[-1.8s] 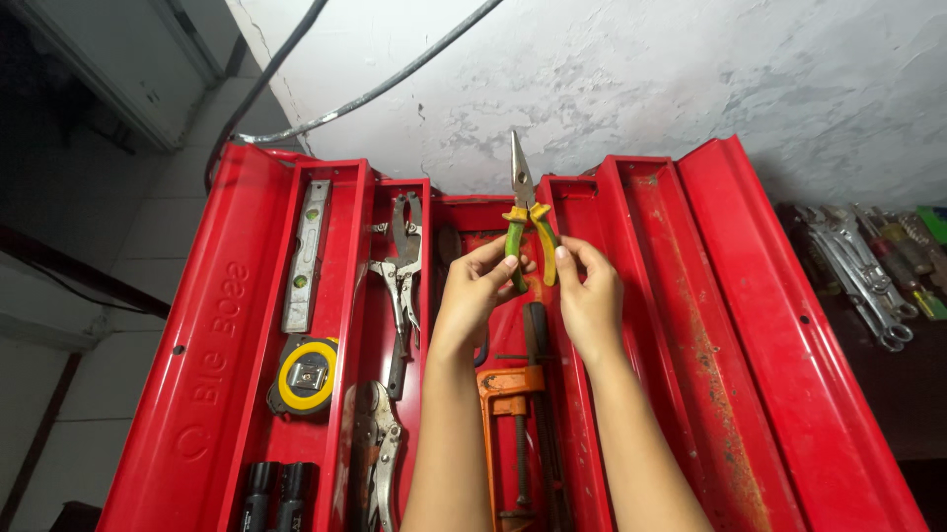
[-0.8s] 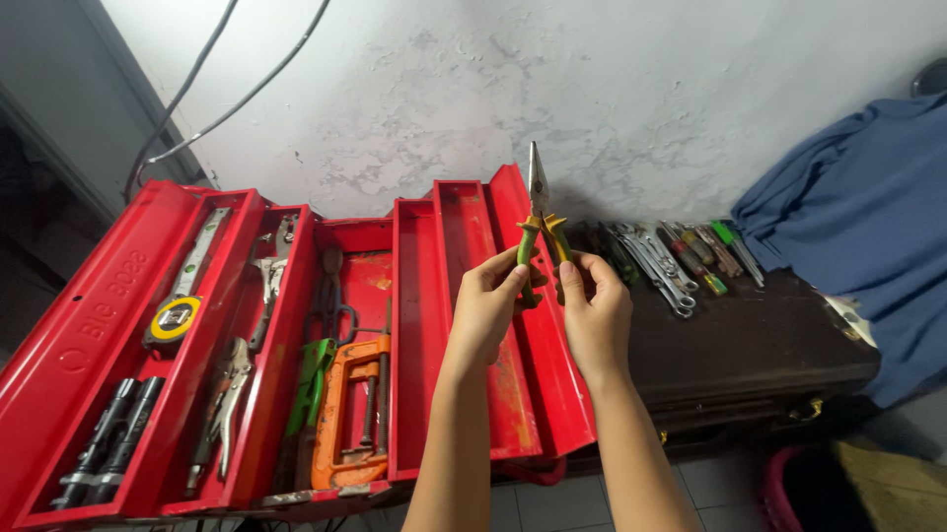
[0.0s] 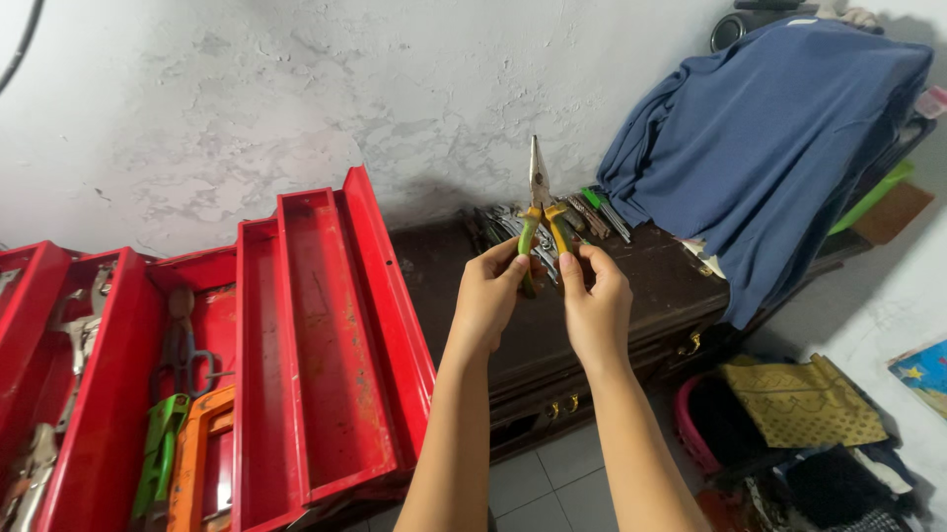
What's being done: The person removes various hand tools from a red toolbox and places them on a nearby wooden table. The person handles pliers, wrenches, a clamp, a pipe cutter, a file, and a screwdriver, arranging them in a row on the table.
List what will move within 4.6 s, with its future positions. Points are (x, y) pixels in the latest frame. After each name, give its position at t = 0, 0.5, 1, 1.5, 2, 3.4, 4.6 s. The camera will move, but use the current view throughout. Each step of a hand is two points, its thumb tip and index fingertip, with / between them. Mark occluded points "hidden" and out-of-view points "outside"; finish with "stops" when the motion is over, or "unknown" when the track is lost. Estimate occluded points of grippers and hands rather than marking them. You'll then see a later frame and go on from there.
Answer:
green and yellow needle-nose pliers: (542, 214) (526, 183) (496, 192) (471, 214) (472, 221) (470, 231) (470, 231)
left hand: (526, 253)/(535, 237) (524, 198)/(530, 196) (495, 196)/(490, 194) (483, 203)/(471, 203) (485, 211)/(474, 210) (458, 169)/(449, 170) outside
right hand: (563, 253)/(563, 258) (550, 195)/(552, 196) (514, 196)/(511, 203) (496, 213)/(492, 213) (487, 212)/(482, 214) (478, 173)/(477, 167) (190, 454)/(170, 402)

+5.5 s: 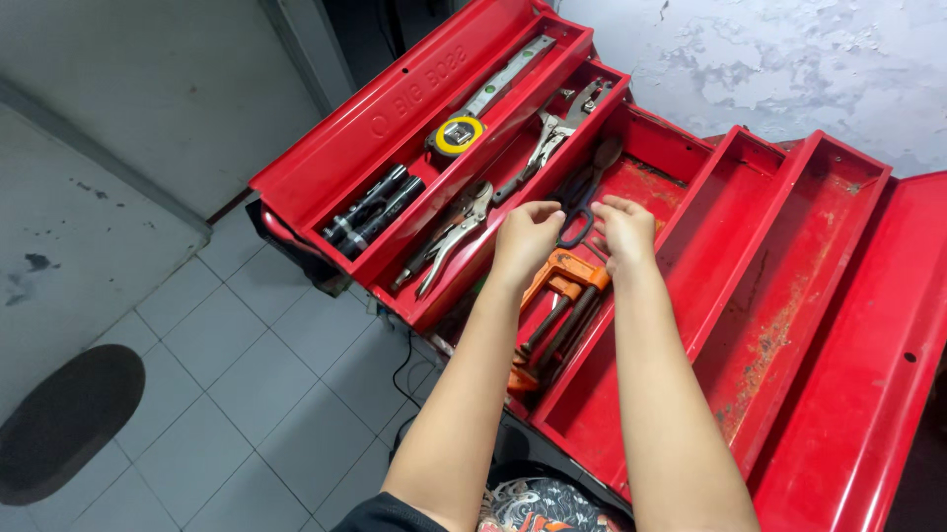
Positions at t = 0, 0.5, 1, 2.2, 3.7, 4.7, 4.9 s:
rusty tin snips with blue loop handles: (587, 189) (587, 189) (596, 173) (614, 168) outside outside outside
left hand: (560, 214)/(556, 206) (587, 190)/(563, 184) (596, 187)/(566, 175) (604, 168)/(572, 156) (841, 308)/(856, 341) outside outside
right hand: (596, 205)/(601, 199) (601, 206)/(607, 206) (602, 220)/(597, 222) (638, 198)/(622, 206) outside/(933, 395) outside outside

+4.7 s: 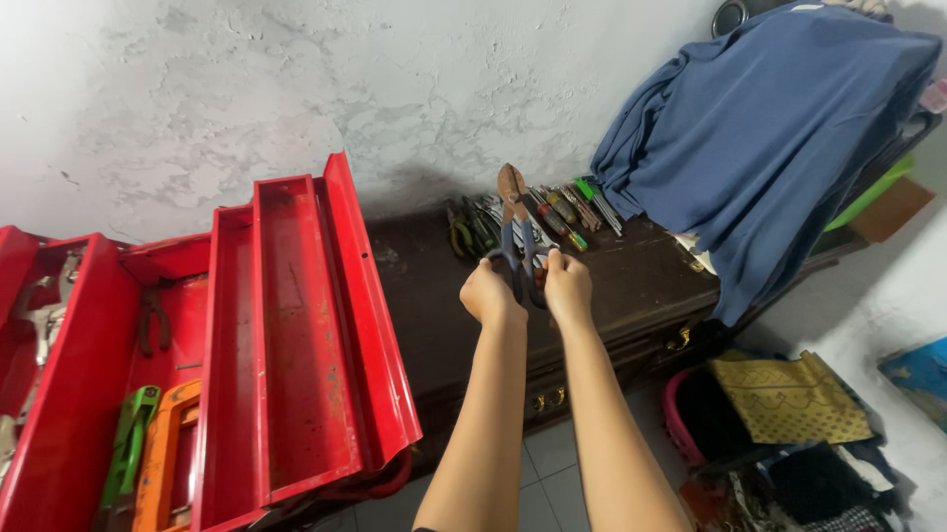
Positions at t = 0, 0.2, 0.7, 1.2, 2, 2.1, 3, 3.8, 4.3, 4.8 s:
rusty tin snips with blue loop handles: (516, 236) (522, 215) (484, 186) (460, 211) (451, 216) (451, 218) (459, 208) (447, 239) stops
left hand: (483, 259)/(501, 262) (492, 229)/(506, 235) (470, 191)/(474, 201) (446, 212)/(459, 218) (441, 218)/(441, 227) (439, 220)/(438, 228) (448, 218)/(445, 221) (430, 131)/(427, 144) (335, 123)/(334, 139) (116, 310)/(127, 325)
right hand: (553, 248)/(542, 271) (556, 227)/(547, 247) (512, 193)/(508, 212) (484, 205)/(480, 223) (477, 215)/(475, 226) (475, 218)/(479, 221) (482, 217)/(487, 212) (469, 145)/(468, 149) (383, 108)/(376, 110) (185, 242)/(176, 252)

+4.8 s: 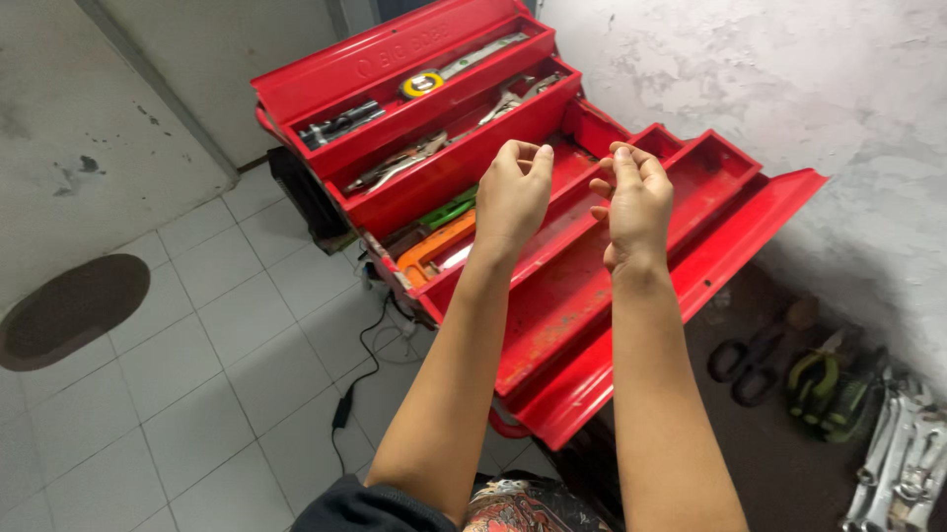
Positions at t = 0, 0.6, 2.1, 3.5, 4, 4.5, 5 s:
small rusty cutters with gray handles: (539, 151) (539, 151) (538, 154) (582, 106) (640, 82) (719, 175) (848, 332)
left hand: (545, 145)/(537, 157) (372, 108)/(384, 123) (521, 134)/(511, 135) (543, 91)/(552, 91) (583, 71)/(601, 66) (647, 174)/(667, 171) (749, 337)/(776, 332)
right hand: (626, 148)/(612, 146) (454, 121)/(444, 126) (542, 164)/(544, 163) (553, 96)/(553, 103) (594, 73)/(604, 80) (657, 180)/(668, 191) (774, 363)/(782, 374)

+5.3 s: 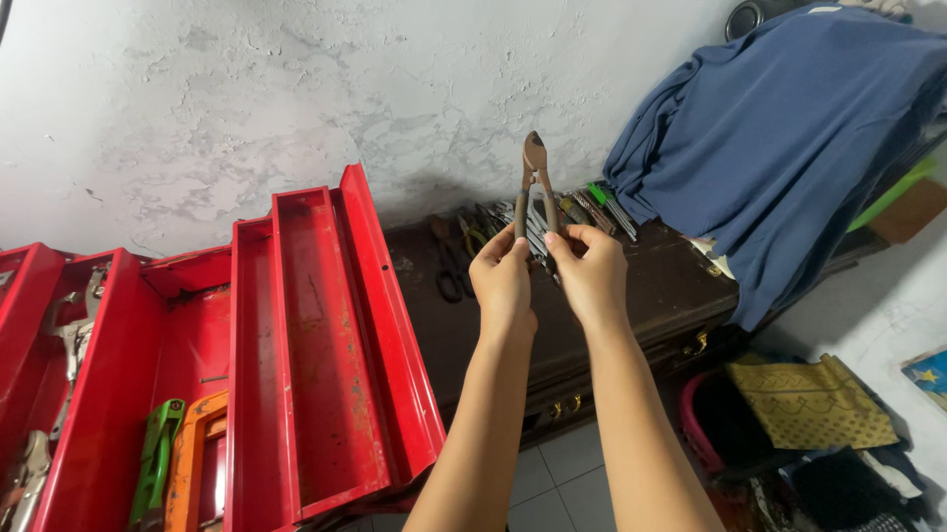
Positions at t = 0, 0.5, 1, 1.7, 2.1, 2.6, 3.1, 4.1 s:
small rusty cutters with gray handles: (536, 189) (532, 169) (481, 198) (463, 231) (464, 231) (465, 224) (459, 244) (459, 244)
left hand: (522, 239)/(521, 222) (526, 192)/(523, 184) (485, 199)/(480, 198) (470, 228)/(462, 229) (473, 239)/(463, 234) (472, 232)/(462, 228) (456, 186)/(449, 179) (338, 424)/(324, 395)
right hand: (550, 236)/(558, 234) (550, 188)/(556, 188) (500, 202)/(505, 205) (482, 233)/(488, 237) (482, 234)/(486, 236) (480, 224)/(486, 220) (489, 179)/(491, 176) (382, 369)/(364, 368)

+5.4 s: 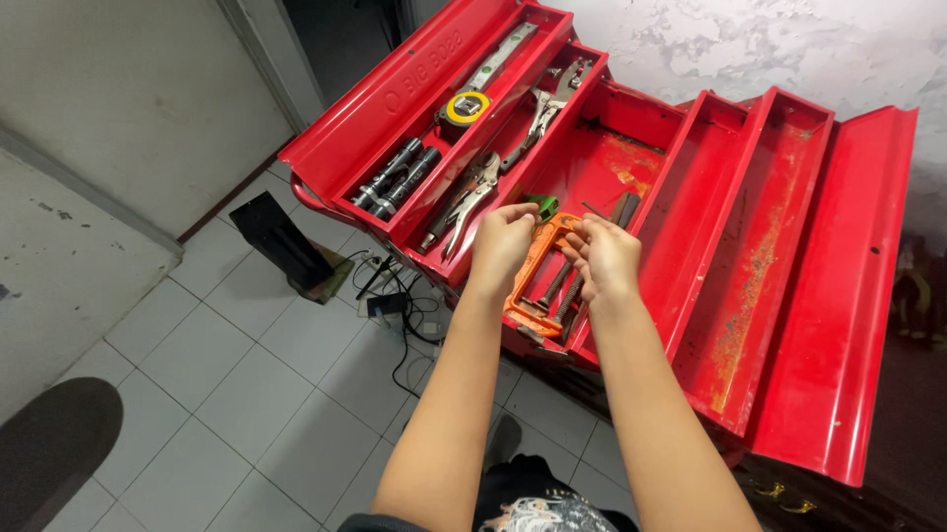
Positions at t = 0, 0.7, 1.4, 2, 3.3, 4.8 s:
large orange C-clamp: (545, 276) (552, 260) (549, 262) (549, 259) (558, 240) (748, 181)
left hand: (530, 215)/(537, 204) (536, 254)/(531, 243) (537, 253)/(528, 247) (537, 255)/(528, 250) (547, 245)/(534, 239) (731, 99)/(706, 131)
right hand: (588, 223)/(584, 216) (565, 258)/(591, 250) (562, 268)/(575, 269) (570, 261)/(571, 264) (577, 206)/(567, 211) (856, 158)/(814, 158)

